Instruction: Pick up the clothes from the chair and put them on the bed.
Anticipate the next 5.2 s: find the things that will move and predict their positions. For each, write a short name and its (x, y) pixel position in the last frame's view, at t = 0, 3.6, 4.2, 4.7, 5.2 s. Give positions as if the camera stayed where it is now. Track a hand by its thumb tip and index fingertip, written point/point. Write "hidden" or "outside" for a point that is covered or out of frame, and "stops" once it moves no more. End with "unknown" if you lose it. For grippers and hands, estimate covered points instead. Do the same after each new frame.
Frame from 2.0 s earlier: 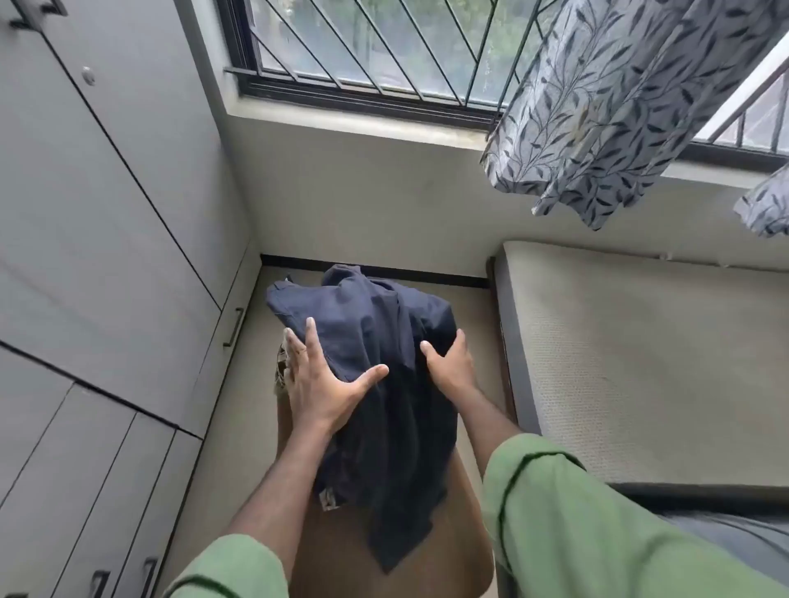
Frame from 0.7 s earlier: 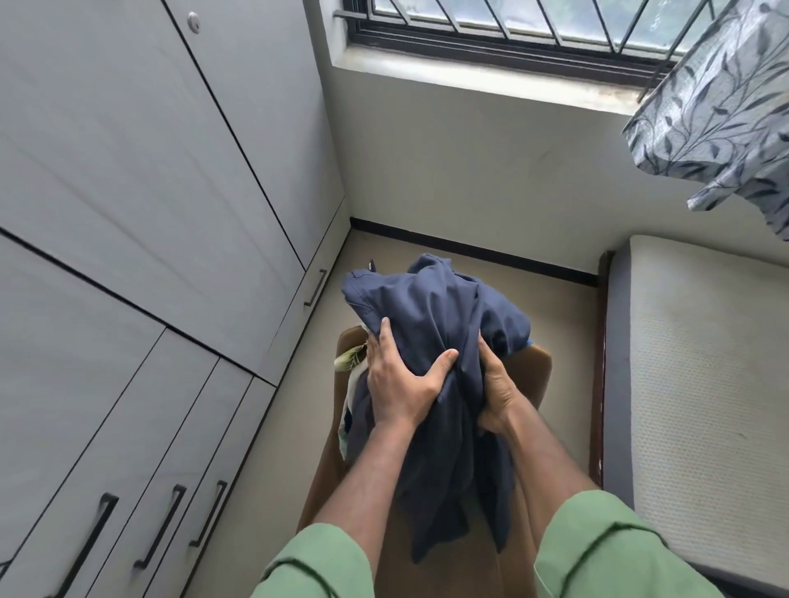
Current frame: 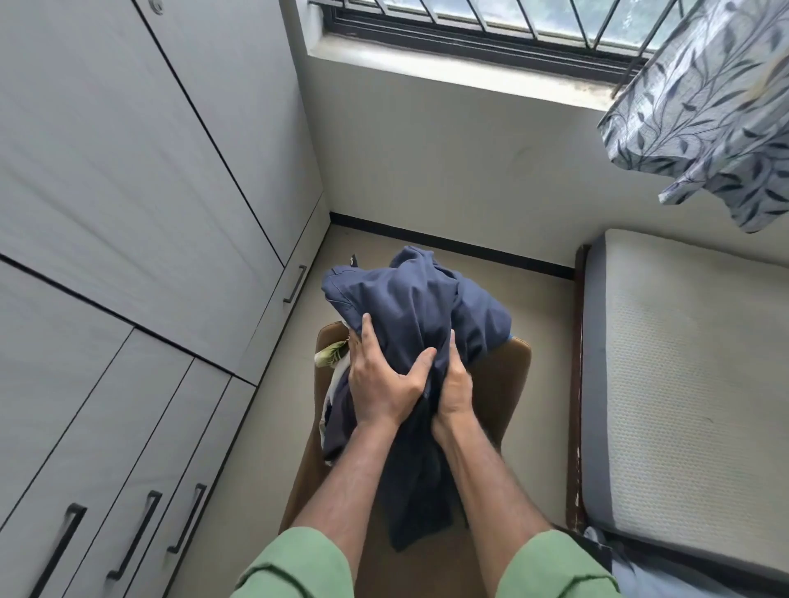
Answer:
pile of mixed clothes: (401, 370) hidden hidden hidden outside
dark blue pants: (422, 339) hidden hidden hidden outside

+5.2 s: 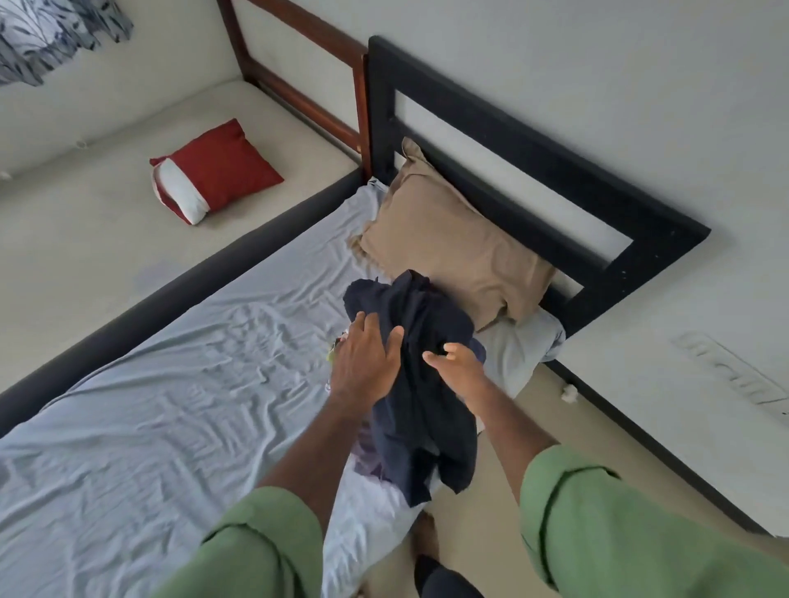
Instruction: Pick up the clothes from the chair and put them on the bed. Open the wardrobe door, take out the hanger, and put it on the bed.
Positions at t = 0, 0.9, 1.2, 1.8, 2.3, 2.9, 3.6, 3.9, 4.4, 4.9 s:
pile of mixed clothes: (407, 385) (395, 397) (395, 397) hidden hidden hidden hidden hidden hidden hidden
dark blue pants: (422, 376) (397, 371) (397, 371) hidden hidden hidden hidden hidden hidden hidden
left hand: (397, 328)/(377, 327) (197, 513)/(198, 518) outside unknown
right hand: (417, 346)/(433, 347) (250, 477)/(257, 486) outside unknown

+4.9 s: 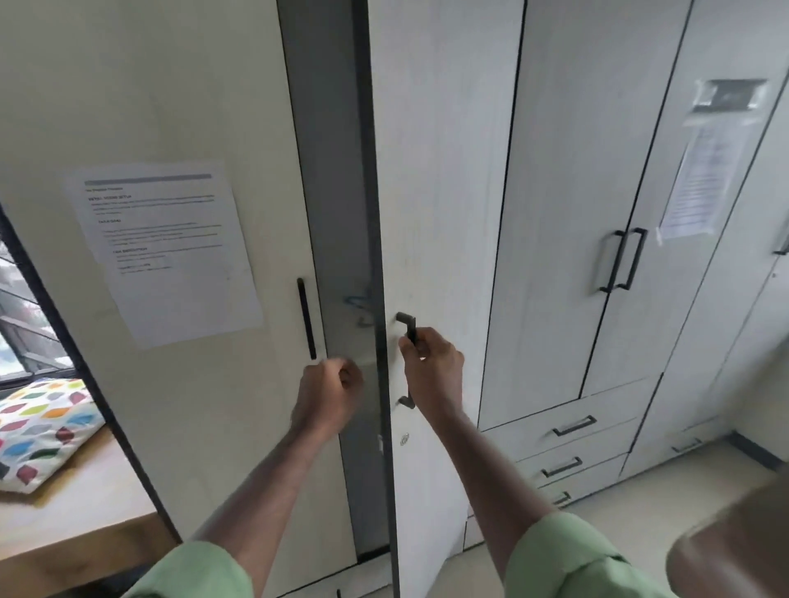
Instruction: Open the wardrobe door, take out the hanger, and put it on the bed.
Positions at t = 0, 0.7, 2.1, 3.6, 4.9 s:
plain white wardrobe door: (438, 284) (516, 273) (563, 284) stops
white wardrobe door with paper notice: (185, 308) (185, 308) (185, 308) (138, 350) outside
left hand: (352, 374)/(360, 386) (517, 347)/(514, 365) (411, 329)/(413, 337) (257, 406)/(189, 376) outside
right hand: (407, 338)/(405, 344) (628, 349)/(603, 301) (518, 327)/(507, 319) (362, 402)/(352, 389) (178, 404)/(169, 395)

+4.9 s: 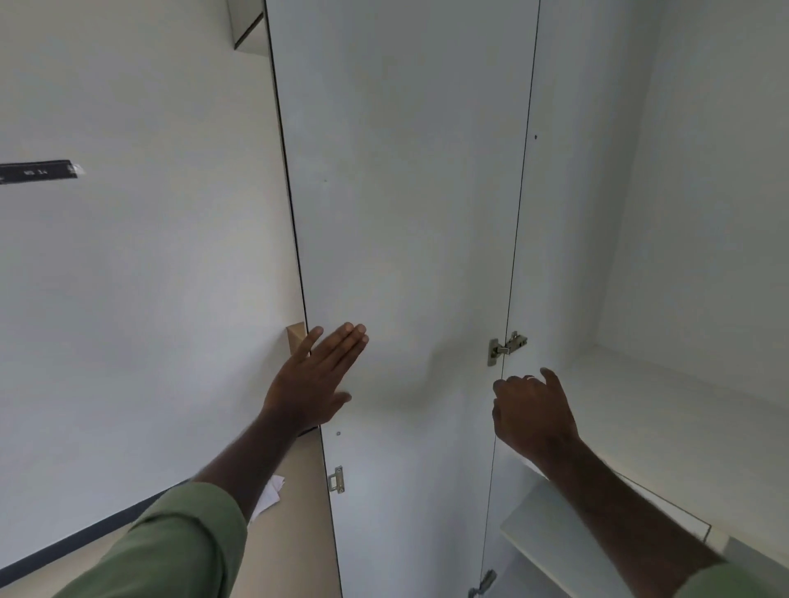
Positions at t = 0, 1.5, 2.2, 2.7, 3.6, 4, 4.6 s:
white wardrobe door with paper notice: (407, 302) (536, 412) hidden hidden hidden hidden hidden
left hand: (344, 393)/(356, 333) outside outside outside outside outside unknown
right hand: (519, 430)/(516, 419) outside outside outside outside outside unknown

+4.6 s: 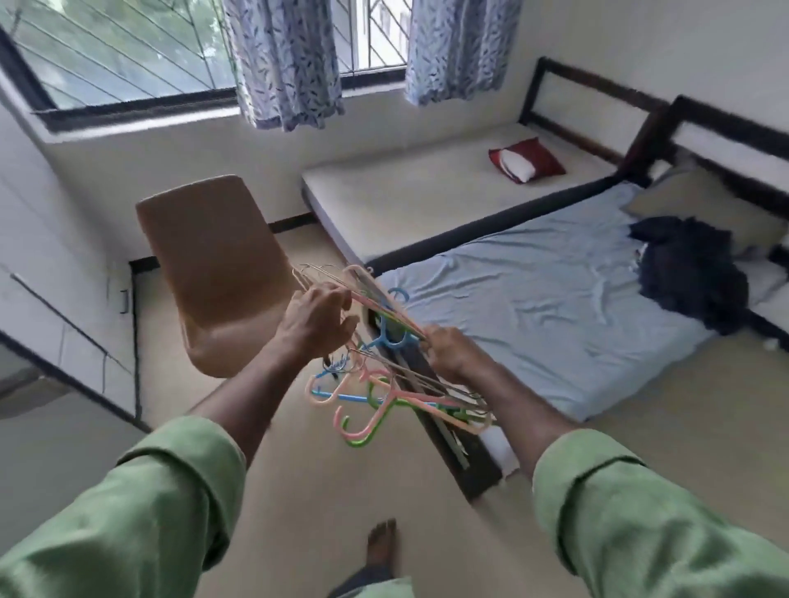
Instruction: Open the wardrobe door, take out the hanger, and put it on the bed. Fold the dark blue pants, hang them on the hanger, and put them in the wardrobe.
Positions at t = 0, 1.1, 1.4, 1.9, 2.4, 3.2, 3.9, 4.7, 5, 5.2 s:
bunch of colorful hangers: (388, 364) (588, 279) (555, 266) (530, 263) (504, 281) (473, 277) stops
left hand: (355, 313)/(347, 313) (577, 244)/(568, 237) (556, 232)/(547, 227) (528, 231)/(519, 228) (508, 246)/(500, 245) (514, 246)/(506, 247) (616, 209)/(608, 213) (663, 187)/(656, 191) (655, 190)/(650, 195) (644, 190)/(639, 195)
right hand: (424, 345)/(424, 342) (639, 263)/(638, 265) (602, 249)/(601, 252) (565, 242)/(564, 246) (533, 257)/(533, 261) (528, 248)/(528, 252) (634, 216)/(634, 221) (672, 194)/(673, 199) (666, 194)/(667, 199) (659, 195)/(660, 200)

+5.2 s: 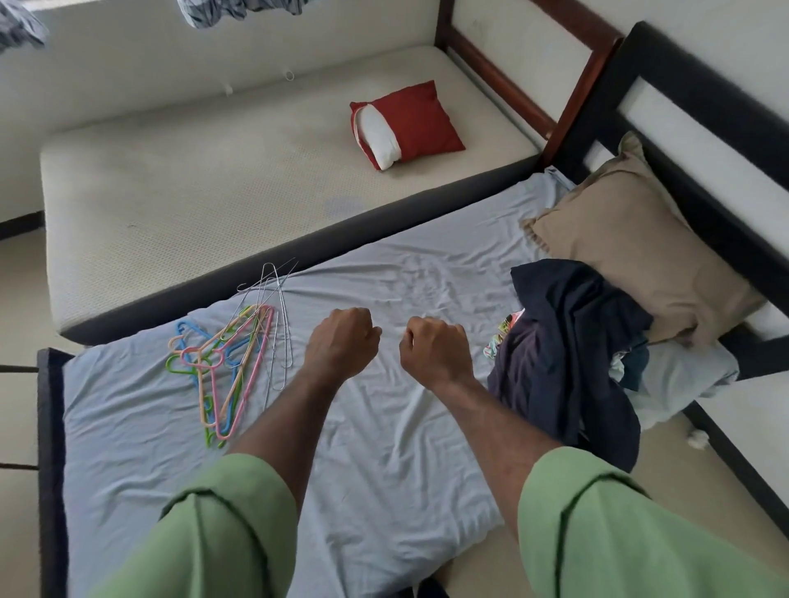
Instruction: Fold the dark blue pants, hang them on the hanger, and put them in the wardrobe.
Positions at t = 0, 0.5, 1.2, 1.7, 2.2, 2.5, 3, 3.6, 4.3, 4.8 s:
dark blue pants: (583, 345) (583, 345) (583, 345) (574, 336) (602, 326) (586, 363) (599, 354) (663, 356) (695, 321) (707, 302)
left hand: (374, 326)/(364, 336) (396, 312)/(387, 323) (562, 312)/(556, 321) (562, 315)/(560, 322) (616, 304)/(605, 318) (613, 339)/(616, 328) (534, 330)/(531, 350) (573, 295)/(542, 320) (661, 205)/(654, 216) (714, 130)/(663, 144)
right hand: (412, 333)/(416, 343) (429, 332)/(432, 339) (603, 329)/(602, 337) (583, 331)/(579, 333) (614, 346)/(594, 335) (669, 349)/(638, 353) (655, 308)/(628, 309) outside outside outside

